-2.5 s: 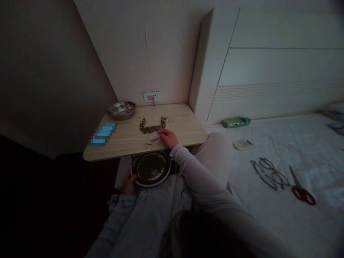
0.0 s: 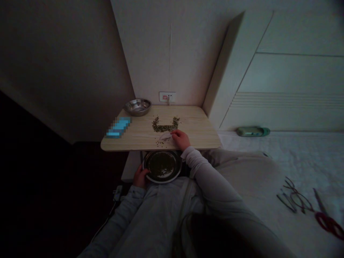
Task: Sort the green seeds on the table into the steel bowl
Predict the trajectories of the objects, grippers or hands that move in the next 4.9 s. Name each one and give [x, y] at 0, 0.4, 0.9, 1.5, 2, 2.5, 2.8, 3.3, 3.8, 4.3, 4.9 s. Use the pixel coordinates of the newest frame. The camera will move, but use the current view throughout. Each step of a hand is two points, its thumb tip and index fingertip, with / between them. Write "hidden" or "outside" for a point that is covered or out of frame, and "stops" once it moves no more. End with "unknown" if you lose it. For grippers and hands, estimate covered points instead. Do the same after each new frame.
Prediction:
clear plastic scraper: [166, 135] [166, 137] [166, 138] [176, 139] [172, 142] [168, 136] stops
right hand: [173, 135]/[170, 135] [172, 136]/[170, 137] [171, 138]/[169, 139] [182, 136]/[179, 137] [179, 141]/[176, 140] [176, 135]/[172, 135] [174, 135]/[172, 137] stops

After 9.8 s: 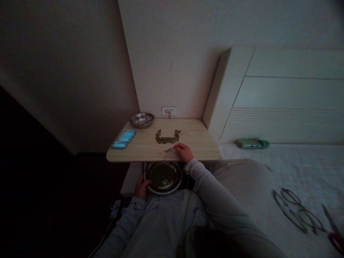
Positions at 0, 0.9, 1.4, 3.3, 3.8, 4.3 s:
right hand: [177, 149]/[173, 149] [177, 148]/[174, 148] [178, 148]/[175, 148] [176, 149]/[172, 148] [177, 148]/[173, 147] [183, 144]/[179, 143]

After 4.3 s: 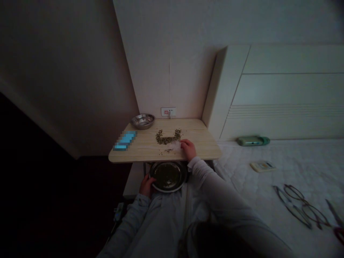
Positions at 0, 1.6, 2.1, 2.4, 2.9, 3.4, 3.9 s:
clear plastic scraper: [175, 145] [186, 144] [185, 145] [182, 147] [180, 149] [174, 153] [167, 146]
right hand: [183, 144]/[179, 142] [194, 144]/[191, 143] [193, 145]/[189, 144] [190, 146]/[187, 144] [188, 148]/[185, 147] [182, 152]/[179, 151] [173, 145]/[170, 144]

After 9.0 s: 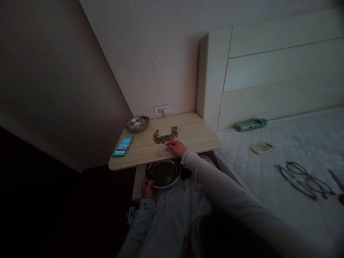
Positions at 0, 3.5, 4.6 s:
clear plastic scraper: [162, 150] [159, 151] [168, 144]
right hand: [168, 146]/[165, 146] [164, 147]/[162, 146] [173, 141]/[170, 139]

